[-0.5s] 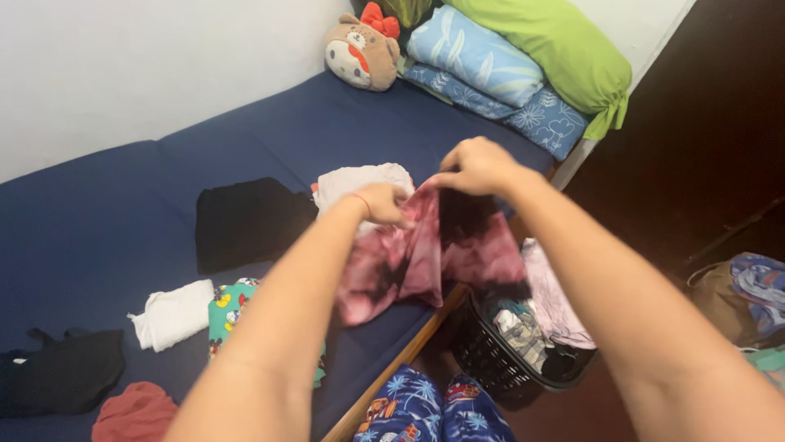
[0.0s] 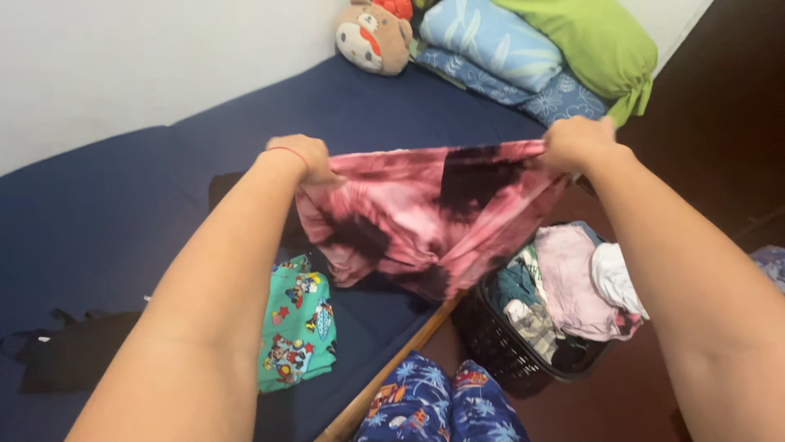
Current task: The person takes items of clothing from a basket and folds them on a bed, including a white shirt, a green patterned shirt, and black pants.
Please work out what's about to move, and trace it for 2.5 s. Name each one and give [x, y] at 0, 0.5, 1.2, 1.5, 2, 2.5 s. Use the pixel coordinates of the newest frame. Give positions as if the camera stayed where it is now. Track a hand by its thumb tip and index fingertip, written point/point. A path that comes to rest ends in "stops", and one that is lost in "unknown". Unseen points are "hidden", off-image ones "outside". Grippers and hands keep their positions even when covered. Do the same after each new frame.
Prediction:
pink and black tie-dye shorts: [429, 215] [413, 179] [394, 219] [391, 212] [411, 173] [406, 237]
left hand: [341, 181]/[317, 165] [302, 144]/[291, 130] [411, 136]/[402, 121] [412, 160]/[412, 121] [368, 134]/[371, 123] [361, 235]/[348, 206]
right hand: [525, 168]/[543, 160] [525, 132]/[536, 129] [436, 139]/[426, 113] [440, 180]/[433, 148] [445, 145]/[440, 136] [440, 200]/[422, 178]

